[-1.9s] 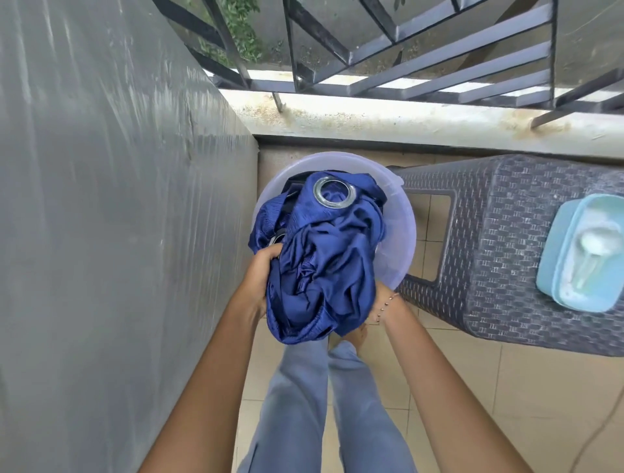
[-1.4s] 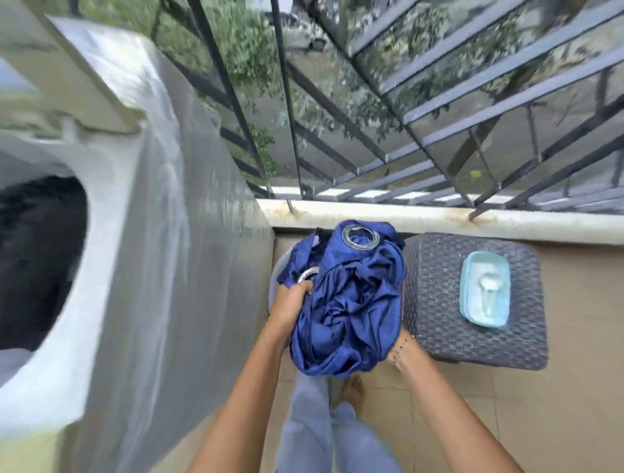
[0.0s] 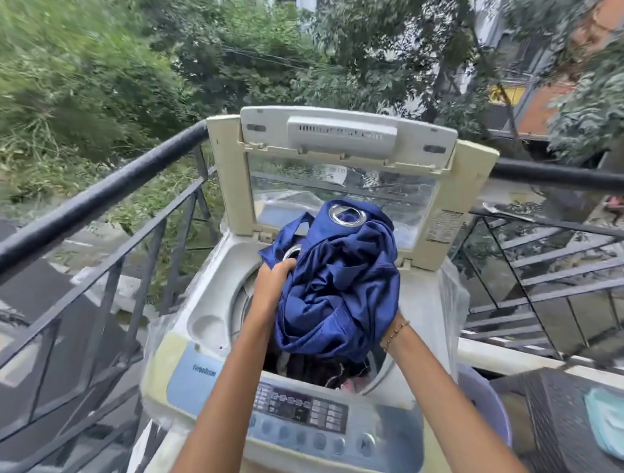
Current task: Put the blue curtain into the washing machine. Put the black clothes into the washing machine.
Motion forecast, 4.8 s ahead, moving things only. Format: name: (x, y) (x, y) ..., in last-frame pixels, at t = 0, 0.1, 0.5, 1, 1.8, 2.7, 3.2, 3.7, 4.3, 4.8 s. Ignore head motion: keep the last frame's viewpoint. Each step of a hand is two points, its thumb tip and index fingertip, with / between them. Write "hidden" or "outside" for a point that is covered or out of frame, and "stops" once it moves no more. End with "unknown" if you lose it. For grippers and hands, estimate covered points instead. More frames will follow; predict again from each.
blue curtain with metal eyelets: (336, 281) (332, 285) (326, 353) (333, 350) stops
black garment: (459, 405) (459, 405) (459, 405) (459, 405) (459, 405) (459, 405) (459, 405) (441, 402) (458, 396) (464, 401)
left hand: (296, 263)/(294, 266) (294, 266)/(292, 270) (301, 300)/(284, 298) (371, 291)/(371, 291) (544, 349)/(544, 353) (474, 362)/(482, 366) (439, 406)/(446, 407) (439, 420)/(446, 418) (447, 411)/(448, 419) (444, 412)/(445, 417)

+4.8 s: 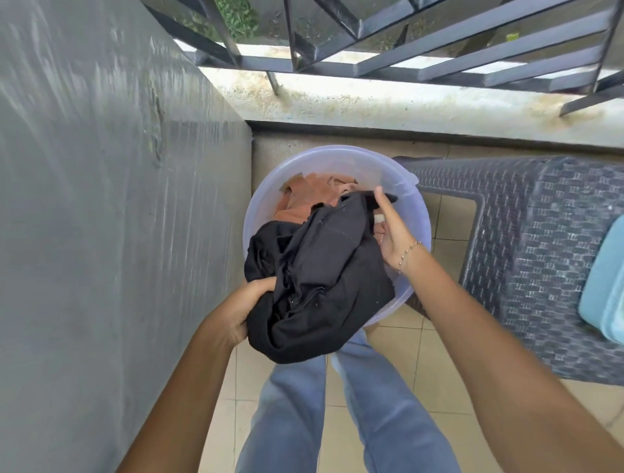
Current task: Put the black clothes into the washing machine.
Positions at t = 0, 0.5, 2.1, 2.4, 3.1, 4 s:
black garment: (320, 281) (337, 265) hidden hidden hidden hidden
left hand: (292, 285)/(300, 282) (289, 273)/(298, 267) unknown
right hand: (368, 191)/(353, 204) (398, 258)/(397, 252) unknown

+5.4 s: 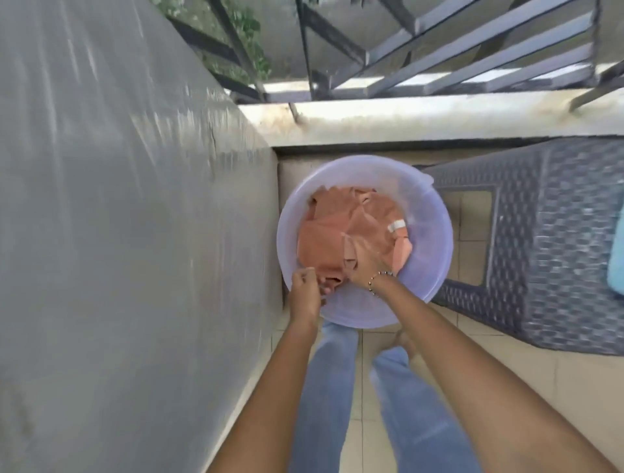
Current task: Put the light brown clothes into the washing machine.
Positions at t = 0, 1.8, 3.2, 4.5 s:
light brown cloth: (351, 237) (351, 259) (359, 263) (442, 271)
left hand: (313, 272)/(321, 276) (304, 260)/(307, 249) (315, 246)/(312, 224) (393, 264)/(368, 174)
right hand: (344, 271)/(348, 239) (378, 245)/(374, 237) (390, 208)/(374, 213) (528, 325)/outside

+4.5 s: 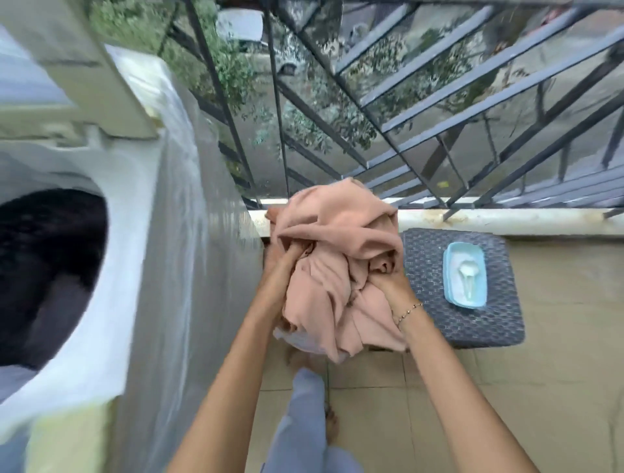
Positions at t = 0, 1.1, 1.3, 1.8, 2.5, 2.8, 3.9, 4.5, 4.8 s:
light brown cloth: (339, 263) hidden outside (28, 287) (37, 312) stops

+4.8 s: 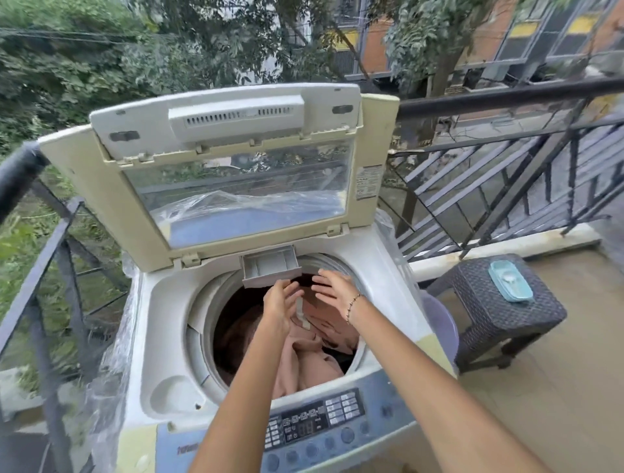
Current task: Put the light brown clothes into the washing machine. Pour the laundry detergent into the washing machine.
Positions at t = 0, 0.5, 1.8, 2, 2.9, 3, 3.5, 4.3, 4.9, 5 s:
light blue detergent tub: (510, 281) (510, 281) (511, 278) (500, 288) (498, 249) (492, 246) (481, 273) (385, 354) (269, 339) (262, 337)
small pale green scoop: (511, 280) (511, 280) (511, 280) (511, 278) (514, 238) (512, 234) (488, 250) (441, 367) (305, 348) (299, 352)
left hand: (287, 283)/(294, 281) (431, 252)/(441, 252) (514, 264)/(520, 266) (508, 276)/(509, 277) (511, 226)/(515, 235) (508, 224)/(514, 231) (510, 256)/(514, 253) (431, 373)/(417, 344) (266, 348)/(287, 329) (256, 343)/(277, 330)
right hand: (319, 272)/(316, 273) (460, 255)/(454, 253) (539, 280)/(532, 279) (529, 284)/(524, 281) (531, 241)/(535, 241) (532, 237)/(534, 236) (521, 250)/(516, 245) (487, 366)/(487, 364) (339, 343)/(341, 342) (324, 346)/(329, 345)

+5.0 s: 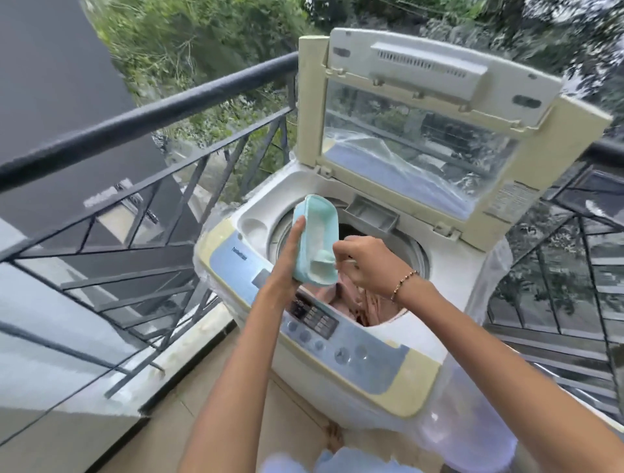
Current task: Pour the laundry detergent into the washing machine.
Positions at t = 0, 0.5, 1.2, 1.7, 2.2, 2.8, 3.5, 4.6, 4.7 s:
light blue detergent tub: (318, 241) (321, 218) (328, 206) (325, 204) (335, 210) (332, 210) (331, 212) (345, 241) (367, 254)
small pale green scoop: (326, 259) (316, 236) (357, 198) (378, 195) (347, 197) (323, 223) (375, 197) (353, 243) (376, 256)
left hand: (306, 223)/(324, 229) (314, 192)/(333, 218) (317, 182)/(342, 202) (314, 180)/(337, 201) (332, 188)/(351, 211) (325, 192)/(346, 217) (322, 190)/(341, 210) (335, 219)/(357, 234) (356, 228)/(380, 246)
right hand: (340, 262)/(343, 264) (326, 234)/(334, 235) (361, 204)/(363, 206) (377, 206)/(378, 206) (348, 203)/(352, 207) (333, 221)/(337, 219) (380, 200)/(381, 204) (368, 244)/(365, 246) (392, 262)/(387, 265)

